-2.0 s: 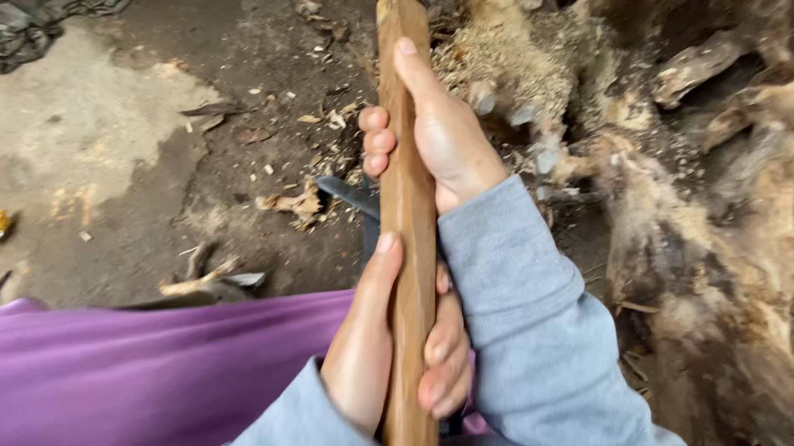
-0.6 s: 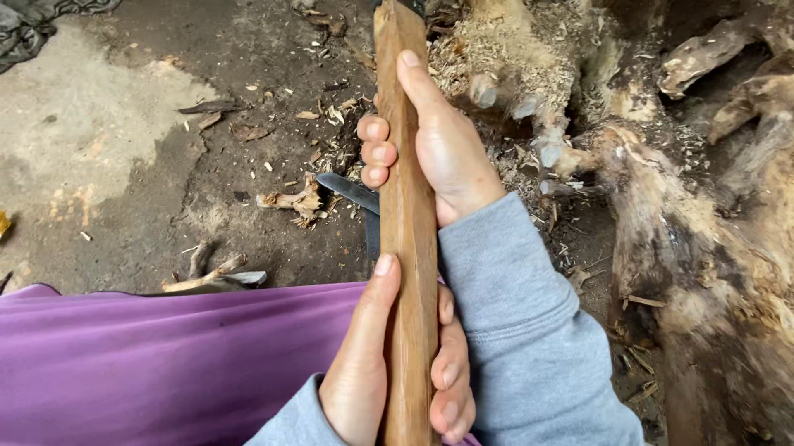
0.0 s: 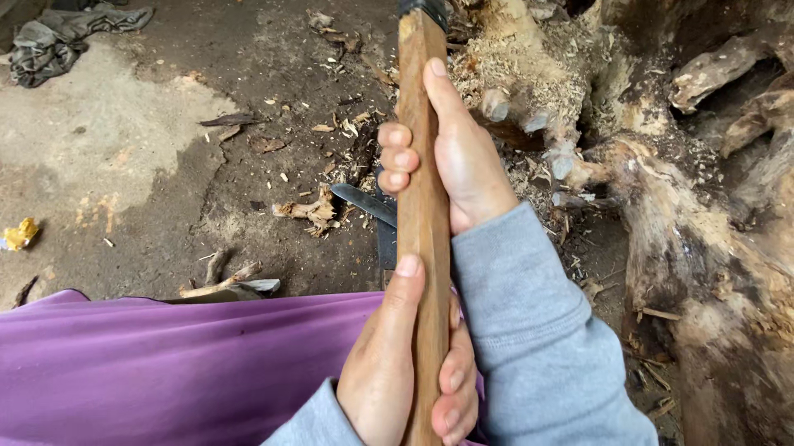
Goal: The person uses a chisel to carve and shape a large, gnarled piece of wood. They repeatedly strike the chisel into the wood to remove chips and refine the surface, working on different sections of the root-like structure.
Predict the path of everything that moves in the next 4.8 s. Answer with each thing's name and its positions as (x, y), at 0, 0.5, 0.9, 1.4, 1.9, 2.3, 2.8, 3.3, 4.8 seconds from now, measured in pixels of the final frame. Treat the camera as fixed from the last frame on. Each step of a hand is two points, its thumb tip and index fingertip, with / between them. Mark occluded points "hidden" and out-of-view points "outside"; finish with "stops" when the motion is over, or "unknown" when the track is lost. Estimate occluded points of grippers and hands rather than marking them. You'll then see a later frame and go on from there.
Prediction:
long wooden-handled chisel: (423, 204) (413, 192) (432, 193) (433, 185) (416, 213) (405, 213) (418, 217) (433, 217) (453, 208)
left hand: (394, 265)/(449, 320) (404, 234)/(437, 294) (430, 226)/(463, 297) (412, 227)/(466, 295) (396, 270)/(438, 332) (384, 274)/(420, 335) (425, 271)/(436, 320) (456, 266)/(452, 307) (435, 220)/(505, 288)
right hand: (437, 65)/(408, 96) (452, 63)/(401, 94) (454, 40)/(402, 71) (443, 42)/(409, 80) (440, 91)/(404, 131) (432, 94)/(388, 118) (448, 83)/(396, 112) (461, 95)/(422, 108) (447, 37)/(409, 86)

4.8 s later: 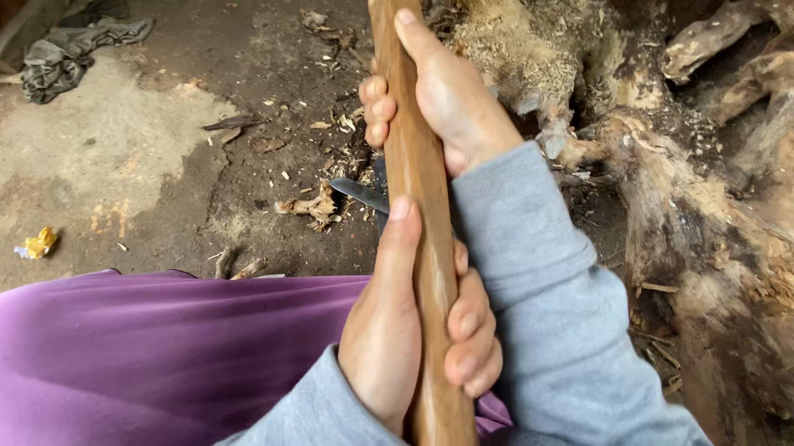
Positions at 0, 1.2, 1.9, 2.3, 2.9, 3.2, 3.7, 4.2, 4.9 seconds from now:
long wooden-handled chisel: (417, 173) (426, 141) (427, 151) (435, 145) (424, 135) (417, 179) (384, 202) (413, 203) (400, 216)
left hand: (388, 179)/(463, 245) (418, 181)/(434, 227) (400, 199)/(438, 246) (428, 203)/(449, 241) (402, 159)/(431, 203) (404, 244)/(440, 288) (372, 287)/(425, 334) (383, 245)/(454, 298) (383, 278)/(428, 340)
right hand: (404, 4)/(374, 58) outside/(412, 14) (454, 33)/(418, 66) (459, 13)/(413, 48) outside/(414, 30) (434, 70)/(406, 108) (373, 101)/(366, 122) (391, 71)/(376, 102) (404, 83)/(365, 115)

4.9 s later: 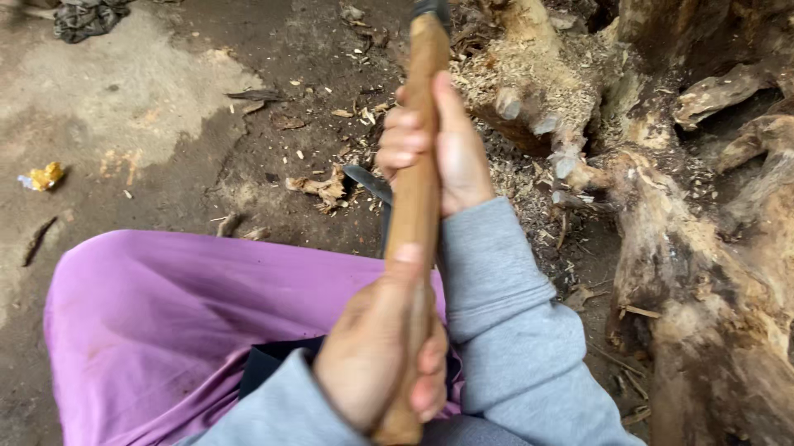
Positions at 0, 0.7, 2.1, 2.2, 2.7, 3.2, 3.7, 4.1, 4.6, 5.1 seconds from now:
long wooden-handled chisel: (417, 192) (358, 263) (342, 274) (355, 252) (363, 212) (367, 193) (368, 200) (360, 248) (325, 204) (367, 198)
left hand: (394, 242)/(425, 310) (326, 294)/(365, 361) (328, 306)/(348, 363) (340, 309)/(345, 350) (333, 276)/(363, 313) (362, 253)/(372, 290) (349, 253)/(364, 306) (343, 291)/(358, 351) (302, 262)/(336, 316) (332, 249)/(363, 300)
right hand: (440, 71)/(398, 95) (378, 166)/(356, 177) (342, 180)/(342, 198) (371, 159)/(362, 174) (381, 104)/(370, 124) (410, 68)/(366, 80) (396, 99)/(376, 112) (382, 163)/(357, 171) (337, 89)/(321, 108) (396, 89)/(371, 111)

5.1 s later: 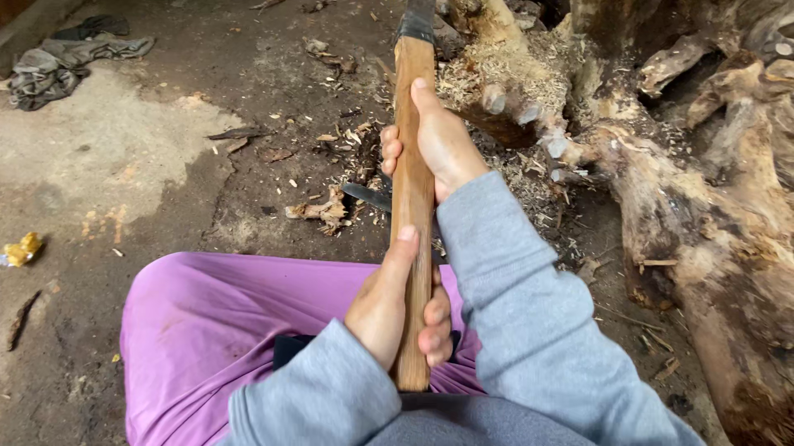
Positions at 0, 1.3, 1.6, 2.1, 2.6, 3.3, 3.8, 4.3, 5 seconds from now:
long wooden-handled chisel: (413, 186) (419, 173) (409, 180) (432, 168) (415, 172) (430, 186) (426, 184) (435, 171) (422, 175)
left hand: (396, 236)/(432, 283) (399, 192)/(432, 246) (360, 238)/(407, 275) (438, 216)/(447, 272) (406, 209)/(438, 258) (421, 227)/(450, 276) (434, 231)/(440, 276) (428, 206)/(453, 261) (399, 200)/(444, 252)
right hand: (421, 82)/(394, 110) (441, 68)/(417, 94) (421, 78)/(398, 100) (457, 61)/(416, 84) (431, 69)/(397, 97) (450, 85)/(418, 114) (447, 79)/(410, 103) (449, 75)/(418, 101) (433, 65)/(405, 90)

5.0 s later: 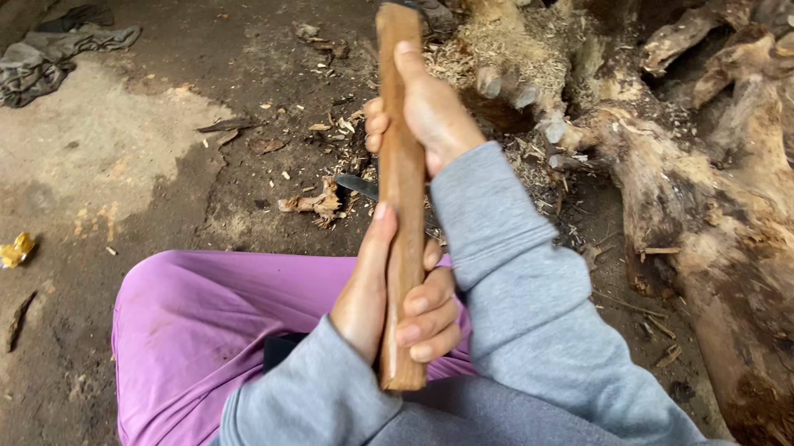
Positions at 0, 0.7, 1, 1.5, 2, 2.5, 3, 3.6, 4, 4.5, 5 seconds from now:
long wooden-handled chisel: (402, 167) (409, 170) (428, 170) (415, 159) (433, 167) (398, 168) (414, 175) (368, 207) (400, 166) (410, 166) (446, 171)
left hand: (372, 198)/(422, 254) (414, 212)/(430, 271) (450, 232)/(443, 259) (392, 195)/(446, 247) (441, 225)/(469, 277) (398, 241)/(411, 265) (401, 210)/(430, 279) (373, 274)/(399, 313) (368, 202)/(419, 256) (397, 206)/(436, 271) (438, 210)/(462, 264)
right hand: (413, 45)/(385, 74) (423, 45)/(388, 80) (458, 54)/(417, 73) (420, 40)/(394, 68) (449, 31)/(404, 68) (435, 19)/(379, 64) (411, 53)/(400, 97) (365, 78)/(345, 127) (377, 68)/(383, 78) (384, 67)/(391, 81) (445, 58)/(429, 88)

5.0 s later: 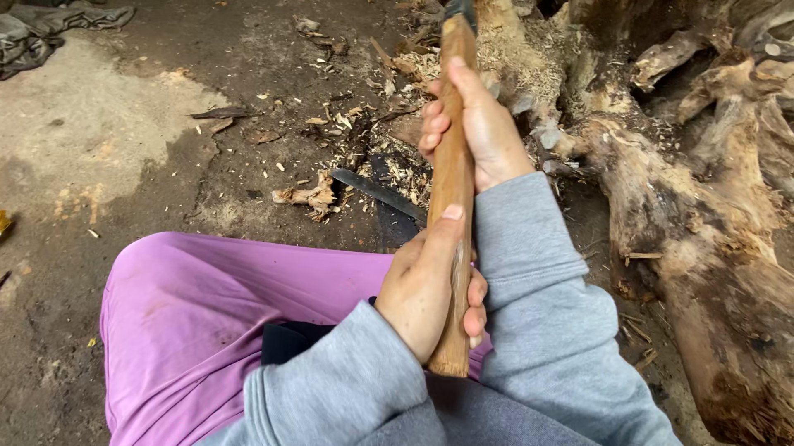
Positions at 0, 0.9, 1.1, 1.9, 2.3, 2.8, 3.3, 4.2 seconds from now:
long wooden-handled chisel: (453, 167) (460, 160) (478, 153) (475, 130) (462, 138) (516, 128) (429, 121) (377, 109)
left hand: (447, 203)/(467, 256) (476, 198)/(477, 221) (509, 201)/(495, 226) (498, 183)/(491, 210) (489, 200)/(482, 218) (546, 169)/(568, 187) (426, 161)/(443, 202) (360, 128)/(381, 183)
right hand: (456, 59)/(437, 88) (450, 54)/(439, 85) (478, 32)/(446, 71) (487, 15)/(444, 36) (475, 13)/(432, 39) (495, 2)/(460, 43) (452, 14)/(417, 42) (425, 7)/(390, 33)

